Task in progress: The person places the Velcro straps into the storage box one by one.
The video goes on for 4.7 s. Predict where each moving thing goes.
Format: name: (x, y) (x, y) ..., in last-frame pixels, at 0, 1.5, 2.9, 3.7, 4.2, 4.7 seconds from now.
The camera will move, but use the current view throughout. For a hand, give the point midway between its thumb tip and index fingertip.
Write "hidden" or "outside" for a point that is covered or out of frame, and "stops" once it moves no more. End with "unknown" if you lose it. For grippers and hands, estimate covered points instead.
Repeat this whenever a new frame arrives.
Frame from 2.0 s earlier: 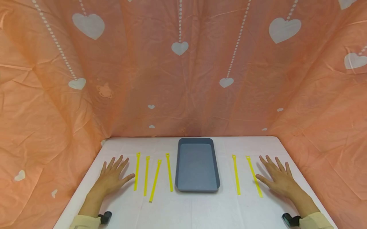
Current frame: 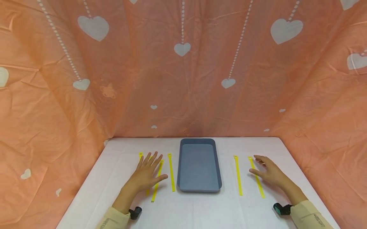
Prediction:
yellow Velcro strap: (257, 177) (257, 177) (259, 176) (259, 176) (258, 175) (254, 169)
left hand: (162, 166) (181, 173) (186, 174) (186, 174) unknown

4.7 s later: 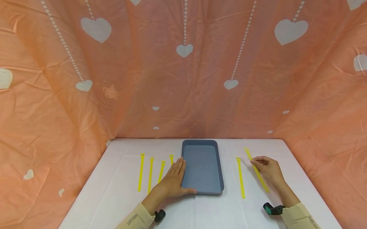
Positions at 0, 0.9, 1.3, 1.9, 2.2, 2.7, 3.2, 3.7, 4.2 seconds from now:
yellow Velcro strap: (257, 171) (233, 162) (225, 159) (215, 158) (204, 162) (195, 165) (191, 165) (188, 167) (187, 168)
right hand: (249, 161) (231, 155) (224, 153) (214, 152) (204, 156) (193, 158) (190, 157) (187, 160) (186, 162)

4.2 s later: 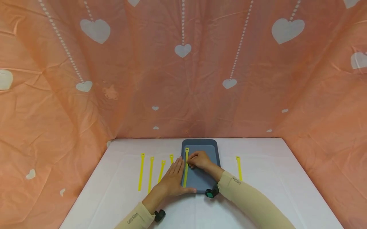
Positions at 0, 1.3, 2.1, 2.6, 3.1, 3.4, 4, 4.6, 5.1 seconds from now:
right hand: (185, 161) (186, 162) (197, 156) (209, 153) (220, 153) (227, 154) (237, 160) (241, 166) (239, 166)

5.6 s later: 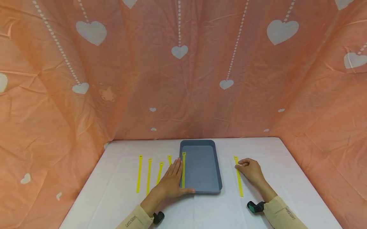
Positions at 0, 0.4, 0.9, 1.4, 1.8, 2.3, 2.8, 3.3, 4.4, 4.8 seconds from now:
yellow Velcro strap: (239, 177) (239, 177) (240, 176) (239, 176) (239, 175) (237, 173) (231, 169) (225, 164) (212, 156) (203, 158)
right hand: (236, 166) (236, 166) (236, 167) (236, 167) (236, 166) (232, 162) (228, 157) (222, 154) (212, 148) (203, 151)

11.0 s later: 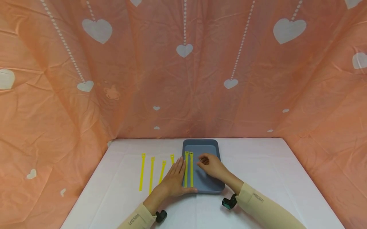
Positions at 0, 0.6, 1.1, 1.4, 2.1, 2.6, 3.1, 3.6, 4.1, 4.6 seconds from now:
right hand: (195, 162) (204, 163) (210, 166) (210, 169) (209, 171) unknown

